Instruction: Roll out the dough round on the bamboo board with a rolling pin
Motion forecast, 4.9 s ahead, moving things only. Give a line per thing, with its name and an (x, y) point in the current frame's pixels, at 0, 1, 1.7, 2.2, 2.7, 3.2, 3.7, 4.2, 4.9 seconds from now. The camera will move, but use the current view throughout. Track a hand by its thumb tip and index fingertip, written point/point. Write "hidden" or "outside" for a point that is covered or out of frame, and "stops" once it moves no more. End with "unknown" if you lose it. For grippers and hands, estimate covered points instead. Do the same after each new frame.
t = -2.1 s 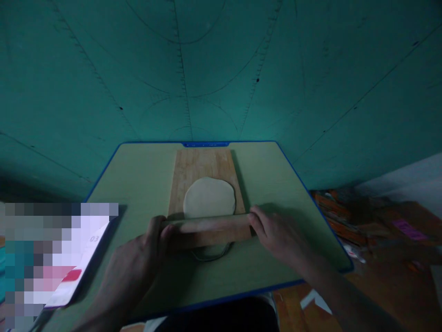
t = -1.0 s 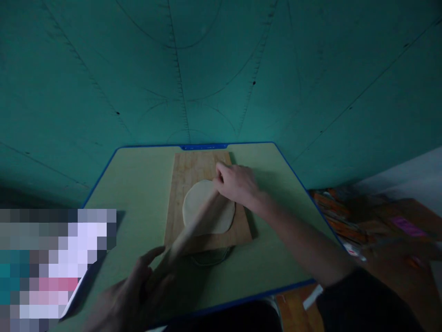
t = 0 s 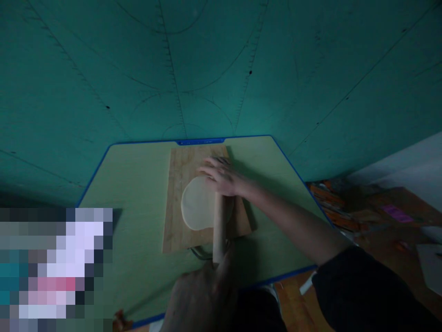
wooden rolling pin: (220, 221) (215, 208) (226, 212) (238, 213) (228, 212) (224, 213) (231, 224) (235, 219) (218, 216)
right hand: (204, 178)/(197, 172) (191, 160)/(187, 159) (203, 168)/(199, 166) (226, 173)/(217, 171) (215, 168)/(211, 164) (213, 170)/(211, 169) (229, 177)/(223, 175) (227, 176)/(219, 167) (188, 176)/(182, 170)

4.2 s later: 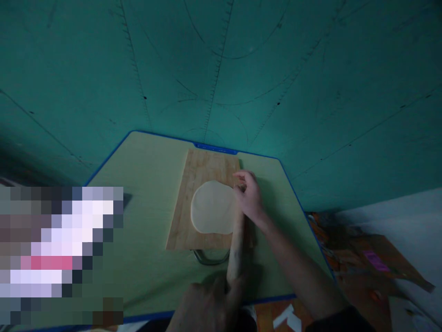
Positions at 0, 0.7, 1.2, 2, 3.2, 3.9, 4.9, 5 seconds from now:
wooden rolling pin: (238, 231) (222, 223) (233, 215) (230, 226) (239, 222) (202, 228) (212, 221) (216, 220)
right hand: (238, 187)/(232, 177) (201, 178)/(196, 171) (224, 174)/(218, 164) (204, 180)/(206, 173) (237, 185)/(231, 174) (202, 192)/(200, 179) (214, 193)/(210, 178) (215, 191)/(212, 177)

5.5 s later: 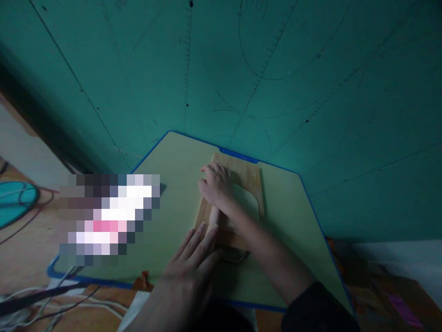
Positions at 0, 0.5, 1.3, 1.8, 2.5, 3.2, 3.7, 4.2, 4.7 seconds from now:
wooden rolling pin: (214, 212) (232, 214) (235, 214) (207, 209) (220, 209) (239, 210) (223, 202) (225, 209) (220, 196)
left hand: (205, 267)/(223, 253) (253, 278)/(258, 258) (217, 267)/(240, 247) (187, 241)/(195, 217) (205, 250)/(225, 235) (217, 242)/(242, 227) (210, 222)/(220, 205) (204, 228)/(217, 211) (199, 226)/(202, 200)
right hand: (204, 178)/(199, 172) (230, 187)/(225, 173) (241, 191)/(236, 177) (206, 175)/(205, 166) (218, 182)/(215, 169) (248, 197)/(243, 185) (223, 169)/(217, 163) (231, 180)/(224, 175) (224, 175)/(221, 168)

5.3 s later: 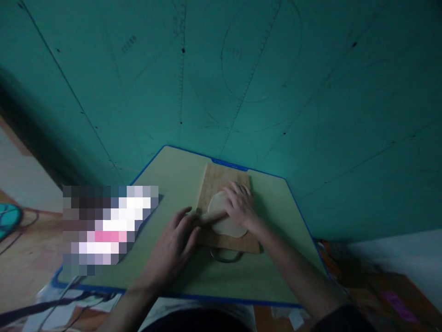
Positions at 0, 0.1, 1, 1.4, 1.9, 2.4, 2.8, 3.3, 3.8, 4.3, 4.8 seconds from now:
wooden rolling pin: (219, 213) (221, 216) (216, 213) (228, 228) (213, 200) (223, 225) (215, 207) (214, 204) (223, 223) (214, 203) (224, 222)
left hand: (197, 228)/(199, 216) (198, 228)/(200, 224) (184, 225)/(188, 218) (188, 226)/(192, 224) (184, 224)/(187, 220) (183, 222)/(188, 218) (183, 221)/(186, 217) (177, 221)/(181, 214) (179, 222)/(184, 215) (178, 220)/(180, 215) (178, 220)/(179, 214)
right hand: (227, 197)/(222, 189) (230, 203)/(224, 194) (212, 196)/(209, 189) (229, 232)/(228, 208) (194, 180)/(199, 172) (221, 227)/(221, 203) (202, 193)/(206, 180) (204, 186)/(204, 184) (221, 229)/(220, 205) (206, 190)/(207, 180) (225, 236)/(222, 215)

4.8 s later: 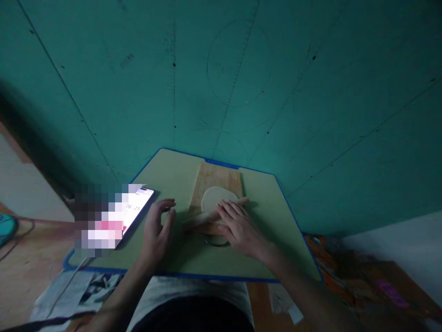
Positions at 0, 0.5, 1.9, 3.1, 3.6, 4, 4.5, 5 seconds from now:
wooden rolling pin: (216, 214) (209, 191) (227, 218) (219, 197) (217, 191) (217, 189) (214, 192) (221, 193)
left hand: (173, 209)/(174, 205) (205, 193)/(201, 189) (207, 191)/(207, 194) (197, 171)/(196, 184) (194, 165)/(197, 176) (196, 168)/(197, 177) (188, 161)/(193, 165) (190, 163)/(193, 167)
right hand: (217, 224)/(214, 206) (210, 173)/(208, 173) (233, 186)/(229, 188) (243, 188)/(247, 199) (241, 186)/(239, 190) (242, 185)/(241, 191) (243, 185)/(241, 189) (251, 183)/(251, 182)

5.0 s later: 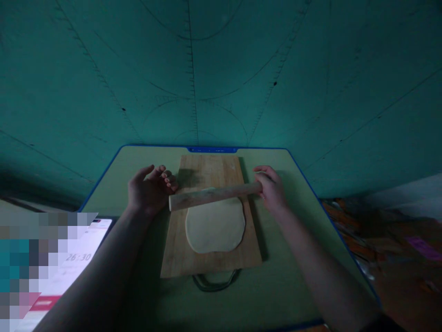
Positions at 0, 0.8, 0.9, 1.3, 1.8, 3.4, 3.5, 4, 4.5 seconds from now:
wooden rolling pin: (216, 195) (249, 201) (248, 202) (250, 201) (273, 213) (281, 195) (279, 200) stops
right hand: (256, 175)/(254, 172) (277, 169)/(277, 167) (277, 169)/(278, 167) (278, 169)/(279, 167) (292, 165)/(293, 165) (309, 169)/(311, 170) (308, 169)/(309, 170) stops

